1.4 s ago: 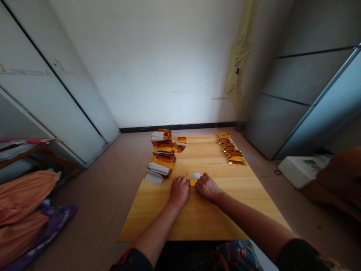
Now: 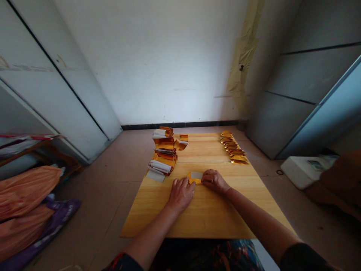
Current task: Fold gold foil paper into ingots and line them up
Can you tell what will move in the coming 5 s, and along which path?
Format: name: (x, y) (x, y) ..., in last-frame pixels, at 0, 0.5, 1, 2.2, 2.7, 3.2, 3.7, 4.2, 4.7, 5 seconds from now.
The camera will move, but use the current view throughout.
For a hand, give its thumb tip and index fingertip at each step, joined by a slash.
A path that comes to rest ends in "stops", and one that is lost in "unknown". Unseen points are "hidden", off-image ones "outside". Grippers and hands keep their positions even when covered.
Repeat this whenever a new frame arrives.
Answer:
left hand: (192, 191)/(195, 184) (192, 191)/(196, 185) (193, 191)/(195, 186) (193, 193)/(197, 183) (193, 192)/(197, 184) (194, 188)/(194, 185) (191, 182)/(193, 181) (190, 182)/(193, 183) (192, 185)/(193, 181) (193, 186)/(193, 183)
right hand: (203, 181)/(202, 183) (200, 179)/(202, 179) (199, 178)/(202, 178) (201, 181)/(200, 177) (204, 177)/(202, 176) (201, 177)/(200, 176) (200, 184)/(199, 187) stops

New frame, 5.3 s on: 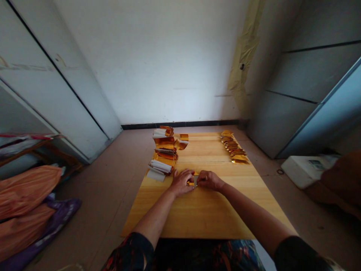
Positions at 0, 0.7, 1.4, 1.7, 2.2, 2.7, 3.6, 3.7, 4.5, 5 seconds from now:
gold foil paper sheet: (195, 180) (194, 179) (194, 178) (196, 178) (197, 178) (197, 178) (195, 178) (196, 179) (201, 176) (202, 175)
left hand: (194, 187)/(193, 183) (194, 187)/(194, 182) (196, 186)/(192, 186) (196, 187)/(192, 187) (196, 187)/(192, 187) (196, 187)/(192, 186) (188, 185)/(193, 180) (187, 185)/(193, 179) (198, 180)/(197, 178) (198, 176)/(198, 176)
right hand: (199, 183)/(197, 184) (196, 184)/(195, 184) (196, 183)/(197, 181) (200, 180)/(199, 178) (200, 182)/(199, 176) (202, 179)/(201, 175) (195, 188)/(197, 190) (196, 187)/(197, 189) (204, 182)/(204, 181) (206, 178)/(206, 181)

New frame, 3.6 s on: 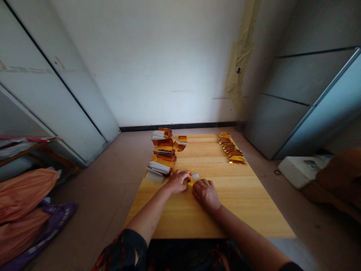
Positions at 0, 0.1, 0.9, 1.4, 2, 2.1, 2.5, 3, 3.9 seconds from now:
gold foil paper sheet: (193, 179) (194, 180) (199, 177) (200, 176) stops
left hand: (186, 187)/(191, 181) (186, 186)/(191, 180) (196, 181)/(195, 179) (196, 177)/(196, 177) (192, 175)/(195, 173) (192, 175)/(195, 174) (192, 175)/(195, 173) (192, 175)/(194, 172) (194, 176)/(195, 177)
right hand: (193, 189)/(195, 191) (194, 188)/(195, 190) (202, 183)/(202, 182) (204, 179)/(204, 182) (206, 175)/(205, 176) (206, 176)/(205, 176) (205, 174)/(205, 176) stops

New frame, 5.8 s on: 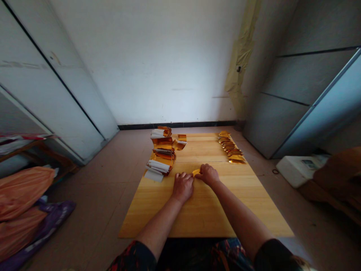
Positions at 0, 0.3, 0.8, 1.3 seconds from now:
left hand: (191, 182)/(195, 179) (192, 181)/(195, 180) (195, 175)/(197, 174) (193, 173)/(194, 175)
right hand: (197, 175)/(201, 173) (203, 174)/(203, 172) (206, 170)/(203, 172) (202, 171)/(203, 171)

